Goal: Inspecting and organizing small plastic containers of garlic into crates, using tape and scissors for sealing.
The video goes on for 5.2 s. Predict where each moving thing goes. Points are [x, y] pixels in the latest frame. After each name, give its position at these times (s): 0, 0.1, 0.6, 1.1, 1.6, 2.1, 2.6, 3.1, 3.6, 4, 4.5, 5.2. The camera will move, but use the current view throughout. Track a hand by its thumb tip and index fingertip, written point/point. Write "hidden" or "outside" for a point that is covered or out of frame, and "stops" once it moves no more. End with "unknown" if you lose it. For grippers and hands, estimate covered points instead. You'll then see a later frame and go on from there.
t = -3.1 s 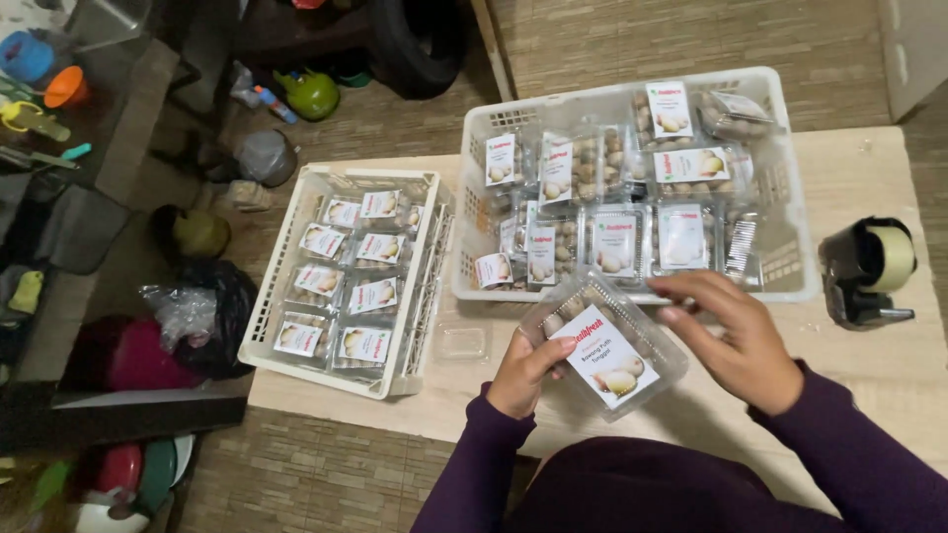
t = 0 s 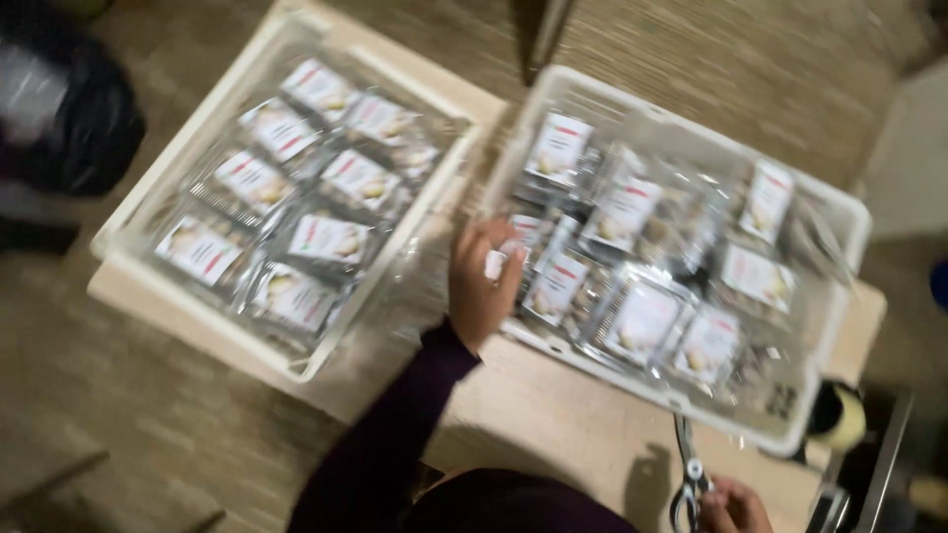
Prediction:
clear labelled garlic container: [640, 219] [640, 219] [656, 221] [692, 276] [701, 417] [690, 392] [719, 385] [708, 388] [712, 380] [717, 379] [716, 387] [710, 389]
strip of clear tape: hidden hidden hidden hidden [775, 457] [717, 365] [740, 368] [739, 372] [726, 378] [728, 370] [735, 353] [725, 352]
left hand: [517, 248]/[516, 239] [560, 284]/[563, 273] [599, 232]/[595, 240] [606, 296]/[603, 303] [617, 374]/[613, 383] [637, 354]/[634, 356] [745, 353]/[742, 343] [737, 347]/[735, 350] [728, 343]/[733, 339] [732, 346]/[718, 355] [730, 347]/[716, 354] [724, 348]/[712, 351]
right hand: [711, 493]/[715, 484] [708, 500]/[715, 488] outside outside/[725, 522] [794, 471]/[804, 459] [735, 360]/[731, 359] [742, 362]/[741, 360] [751, 373]/[743, 372] [740, 374]/[735, 372] [740, 381]/[733, 369] [735, 369]/[739, 345] [735, 358]/[726, 351]

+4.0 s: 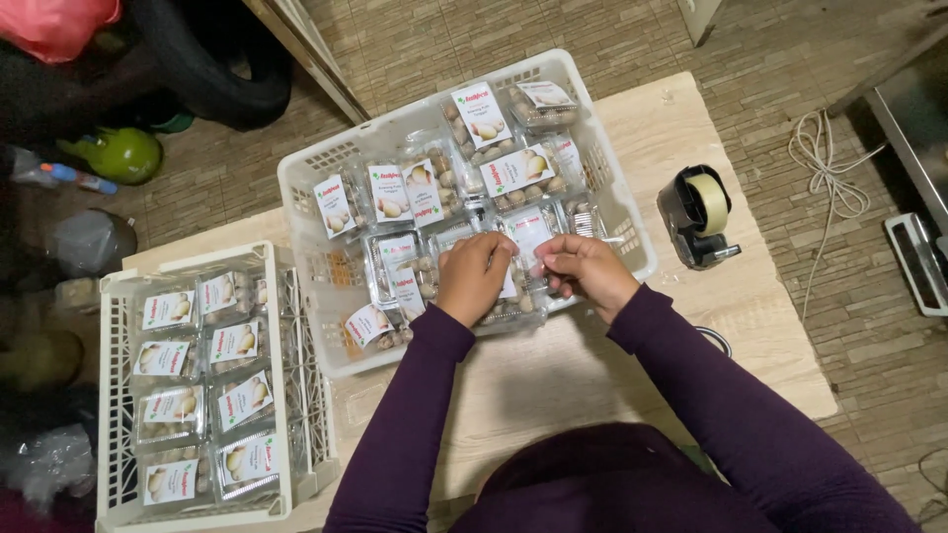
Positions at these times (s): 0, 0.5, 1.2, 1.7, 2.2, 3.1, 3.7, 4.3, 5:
strip of clear tape: [529, 261] [519, 246] [522, 249] [522, 252] [529, 260] [528, 260] [549, 301] [584, 336] [624, 342]
left hand: [506, 246]/[514, 256] [504, 248]/[510, 258] [504, 251]/[508, 258] [507, 253]/[511, 257] [508, 254]/[510, 260] [506, 254]/[508, 262] [493, 249]/[501, 253] [489, 239]/[498, 244] [448, 257]/[460, 255]
right hand: [546, 260]/[538, 255] [531, 256]/[518, 238] [542, 244]/[530, 245] [530, 243]/[528, 249] [542, 255]/[539, 262] [545, 265]/[543, 267] [586, 318]/[591, 322] [640, 368]/[635, 370] [702, 376]/[702, 385]

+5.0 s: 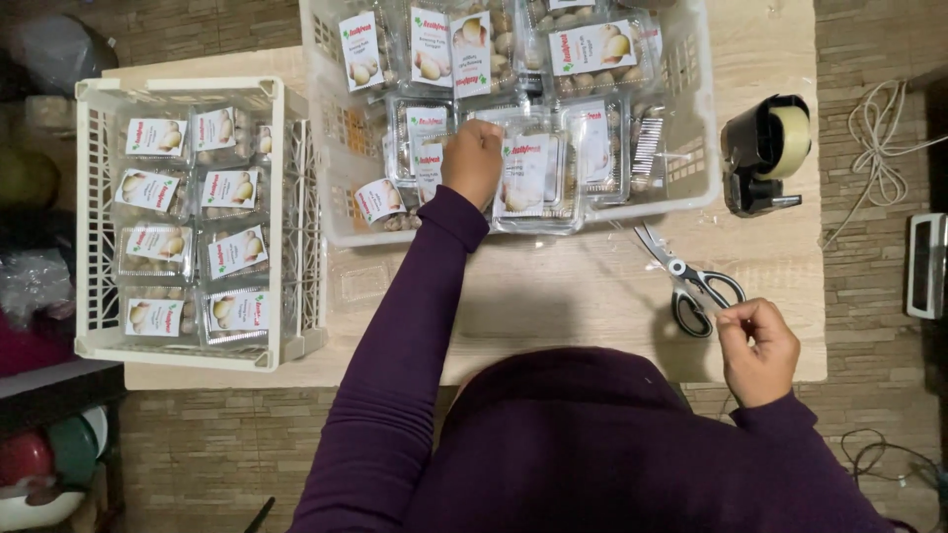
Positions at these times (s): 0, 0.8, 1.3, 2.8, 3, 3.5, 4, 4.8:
clear labelled garlic container: [535, 181] [531, 183] [533, 190] [544, 177] [543, 178] [545, 177] [560, 182] [559, 187]
strip of clear tape: [659, 266] hidden hidden hidden hidden hidden [611, 215] hidden
left hand: [488, 135]/[502, 136] [472, 172]/[476, 165] [472, 175]/[479, 171] [550, 226]/[553, 244] [552, 229]/[553, 243] [549, 230]/[556, 243] [561, 234]/[565, 247] [555, 240]/[551, 245]
right hand: [726, 317]/[724, 325] [752, 251]/[765, 271] [769, 260]/[800, 283] [590, 224]/[597, 218] [601, 209]/[600, 212] [602, 211]/[597, 219] [658, 200]/[682, 180] [622, 192]/[609, 177]

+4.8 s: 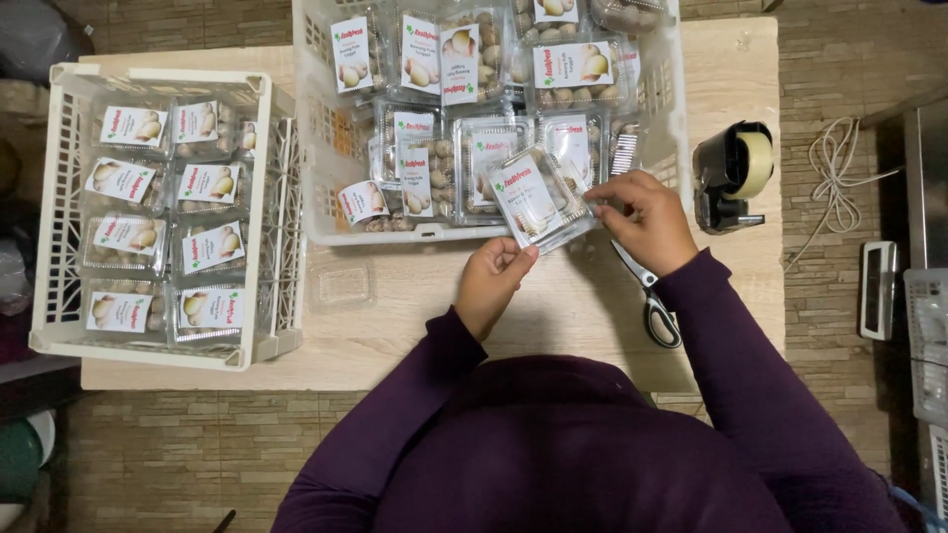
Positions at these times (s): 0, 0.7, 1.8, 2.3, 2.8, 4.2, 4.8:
clear labelled garlic container: [541, 198] [553, 212] [537, 223] [541, 224] [541, 215] [523, 185] [526, 199]
strip of clear tape: hidden hidden [578, 184] [565, 177] hidden [555, 154] [573, 175]
left hand: [535, 249]/[531, 254] [567, 135]/[576, 139] [527, 159]/[522, 159] [530, 160]/[523, 158] [508, 163]/[505, 171] [495, 130]/[498, 125] [580, 153]/[580, 155]
right hand: [599, 206]/[588, 191] [605, 198]/[603, 200] [616, 182]/[615, 186] [594, 177]/[590, 182] [621, 166]/[613, 172] [585, 178]/[575, 181] [591, 182]/[582, 183]

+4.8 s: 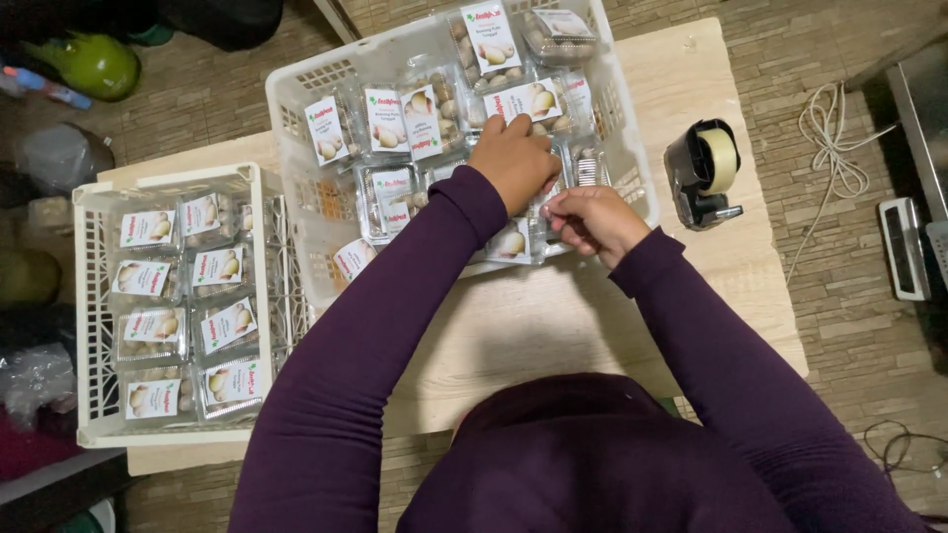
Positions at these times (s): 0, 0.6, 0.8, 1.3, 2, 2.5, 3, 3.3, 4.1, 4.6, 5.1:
strip of clear tape: [537, 203] [558, 218] [560, 231] [524, 186] [512, 182] [518, 188] [526, 187] [531, 199] [545, 234] hidden hidden
left hand: [542, 180]/[542, 182] [531, 184]/[526, 182] [536, 176]/[530, 176] [513, 170]/[511, 162] [496, 174]/[493, 175] [488, 185]/[488, 192] [490, 185]/[491, 194] [494, 185]/[494, 194] [487, 185]/[488, 193] [484, 187]/[485, 195] [475, 181]/[471, 192]
right hand: [555, 206]/[547, 209] [590, 229]/[577, 205] [598, 231]/[576, 232] [537, 180]/[542, 177] [533, 179]/[527, 180] [542, 181]/[538, 185] [555, 169]/[546, 195] [571, 195]/[571, 220] [556, 251]/[561, 224] [537, 212]/[540, 216] [574, 252]/[572, 257]

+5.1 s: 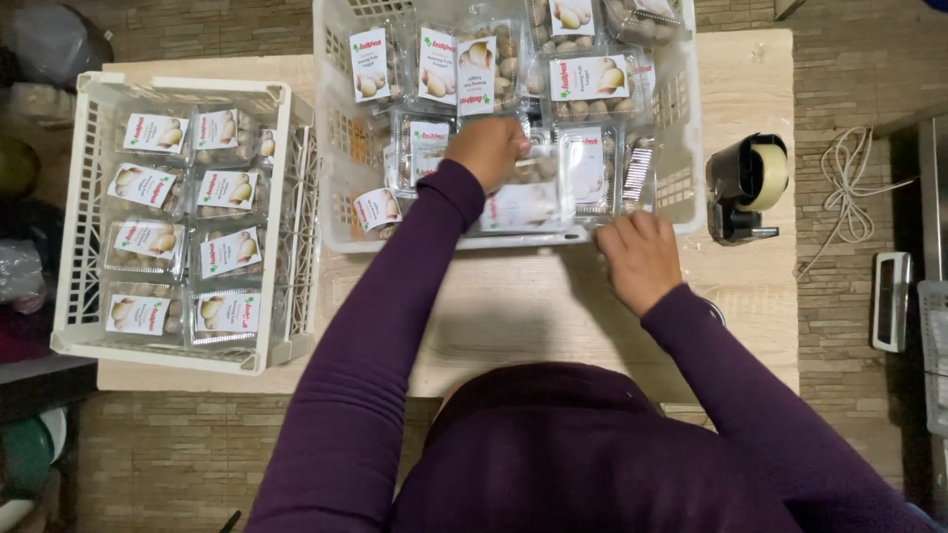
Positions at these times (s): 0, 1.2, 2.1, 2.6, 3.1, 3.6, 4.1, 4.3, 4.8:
clear labelled garlic container: [526, 192] [534, 215] [529, 215] [531, 219] [523, 208] [520, 211] [519, 213] [523, 212] [515, 210]
left hand: [525, 146]/[516, 158] [547, 161]/[542, 170] [548, 162]/[543, 170] [550, 168]/[547, 173] [538, 157]/[535, 166] [535, 159]/[535, 164] [539, 160]/[537, 167] [541, 161]/[535, 170] [534, 156]/[528, 166]
right hand: [610, 240]/[607, 245] [591, 223]/[587, 229] [579, 222]/[578, 230] [587, 240]/[590, 247] [594, 241]/[594, 237] [568, 235]/[564, 234] [577, 236]/[574, 246] [580, 239]/[582, 249] [558, 241]/[557, 238]

